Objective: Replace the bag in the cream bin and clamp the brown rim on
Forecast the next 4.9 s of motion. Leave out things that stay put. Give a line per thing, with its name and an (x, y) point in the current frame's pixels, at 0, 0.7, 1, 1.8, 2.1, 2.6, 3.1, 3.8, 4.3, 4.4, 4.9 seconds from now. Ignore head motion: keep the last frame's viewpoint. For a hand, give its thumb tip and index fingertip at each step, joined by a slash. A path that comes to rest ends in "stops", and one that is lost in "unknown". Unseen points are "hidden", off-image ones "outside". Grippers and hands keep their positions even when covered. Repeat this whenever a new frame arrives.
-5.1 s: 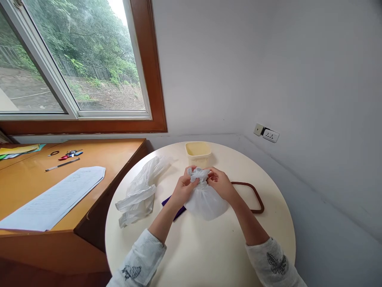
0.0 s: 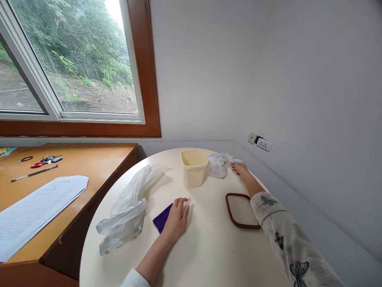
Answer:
purple cloth: (165, 218) (165, 218) (165, 218) (165, 218) (168, 217) (197, 199) (202, 202) (207, 206) (205, 204) (205, 203) (209, 204)
left hand: (188, 206)/(190, 201) (187, 206)/(190, 201) (188, 206)/(190, 201) (157, 199)/(153, 211) (155, 199)/(152, 211) (159, 198)/(155, 211) (161, 198)/(156, 210) (163, 198)/(156, 210) stops
right hand: (233, 161)/(233, 161) (242, 161)/(244, 161) (247, 160)/(249, 160) (174, 227)/(168, 211) (165, 230)/(160, 218) (206, 193)/(200, 191) (202, 195)/(204, 197) (201, 200)/(210, 206) unknown

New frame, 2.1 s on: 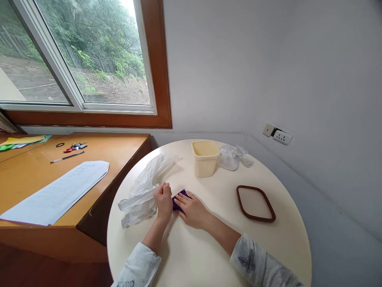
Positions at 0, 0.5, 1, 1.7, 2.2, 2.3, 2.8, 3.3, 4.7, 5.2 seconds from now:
purple cloth: (181, 201) (209, 187) (214, 190) (219, 194) (217, 192) (217, 191) (221, 192) (223, 194) (225, 181) (226, 210)
cream plastic bin: (205, 159) (205, 159) (205, 159) (205, 159) (205, 159) (205, 159) (205, 159) (205, 159) (203, 164) (204, 178)
left hand: (168, 185)/(165, 195) (171, 184)/(168, 195) (174, 184)/(169, 195) (175, 184)/(169, 194) (176, 184)/(170, 194) (176, 184)/(170, 194) (177, 184)/(170, 194) (177, 184)/(171, 194) (203, 176)/(188, 151) unknown
right hand: (177, 213)/(172, 202) (217, 183)/(211, 180) (213, 184)/(214, 186) (211, 188)/(220, 196) unknown

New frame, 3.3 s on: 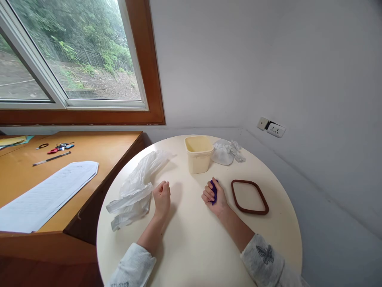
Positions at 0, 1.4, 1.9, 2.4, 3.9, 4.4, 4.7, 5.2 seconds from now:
purple cloth: (214, 191) (213, 178) (217, 204) (246, 210) hidden (195, 231) (197, 225) (200, 217)
cream plastic bin: (199, 155) (196, 161) (196, 175) (197, 196) (205, 203) (202, 197) (202, 202) (202, 197)
left hand: (168, 182)/(162, 193) (196, 173)/(180, 148) unknown
right hand: (212, 178)/(213, 189) (210, 171)/(207, 168) (217, 194)/(212, 197) (247, 192)/(243, 205) unknown

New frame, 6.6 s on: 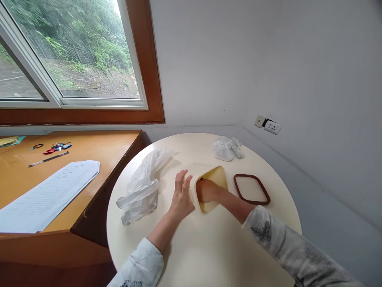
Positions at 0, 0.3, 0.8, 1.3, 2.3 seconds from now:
purple cloth: (193, 190) (194, 191) (205, 197) (196, 192) hidden
cream plastic bin: (208, 189) (203, 185) (201, 186) (200, 177) (205, 185)
left hand: (197, 194)/(191, 175) (194, 193)/(185, 172) (198, 196)/(183, 170) (194, 188)/(184, 174) (201, 197)/(196, 178)

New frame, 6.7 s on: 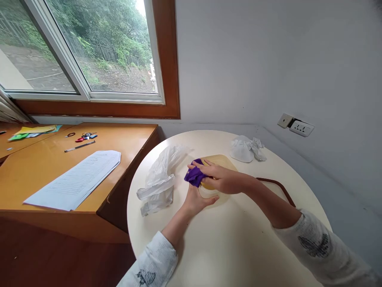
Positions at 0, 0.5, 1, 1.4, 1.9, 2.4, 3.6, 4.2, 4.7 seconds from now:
purple cloth: (196, 173) (235, 194) (285, 190) (269, 204) (226, 210) (208, 217) (235, 182) (208, 182) (200, 208)
cream plastic bin: (215, 183) (217, 181) (221, 175) (219, 154) stops
brown square rim: (275, 195) (275, 195) (275, 195) (276, 195) (232, 197) (213, 196) (212, 197) (218, 201) (206, 194)
left hand: (217, 196)/(202, 168) (219, 198)/(200, 164) (215, 189)/(198, 163) (206, 182)/(205, 182) (210, 175)/(215, 176) (195, 171)/(217, 172) (198, 173)/(216, 174) (201, 176)/(219, 181) (192, 173)/(208, 172)
right hand: (203, 179)/(189, 182) (235, 183)/(243, 199) (285, 181)/(286, 189) (264, 206)/(266, 206) (223, 210)/(224, 211) (208, 218)/(208, 220) (246, 175)/(236, 172) (211, 186)/(204, 175) (205, 211)/(194, 201)

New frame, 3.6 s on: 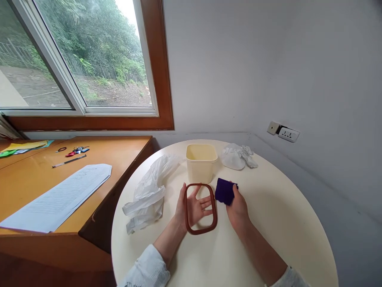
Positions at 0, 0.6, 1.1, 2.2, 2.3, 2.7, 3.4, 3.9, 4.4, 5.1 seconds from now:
purple cloth: (226, 191) (196, 192) (187, 219) (228, 200) (234, 198) (219, 199) (212, 210) (239, 202) (248, 190) (271, 192)
brown square rim: (201, 208) (207, 212) (196, 205) (198, 206) (199, 207) (203, 209) (191, 203) (193, 202) stops
left hand: (186, 183)/(206, 183) (190, 186)/(208, 191) (182, 183)/(198, 182) (185, 183)/(204, 184) (187, 184)/(205, 185) (191, 185)/(209, 186) (178, 183)/(193, 180) stops
right hand: (235, 183)/(226, 180) (198, 196)/(193, 185) (192, 224)/(181, 214) (233, 190)/(225, 192) (240, 189)/(233, 186) (222, 194)/(215, 186) (215, 203)/(206, 204) (236, 191)/(236, 183) (242, 194)/(236, 190) (222, 210)/(218, 197)

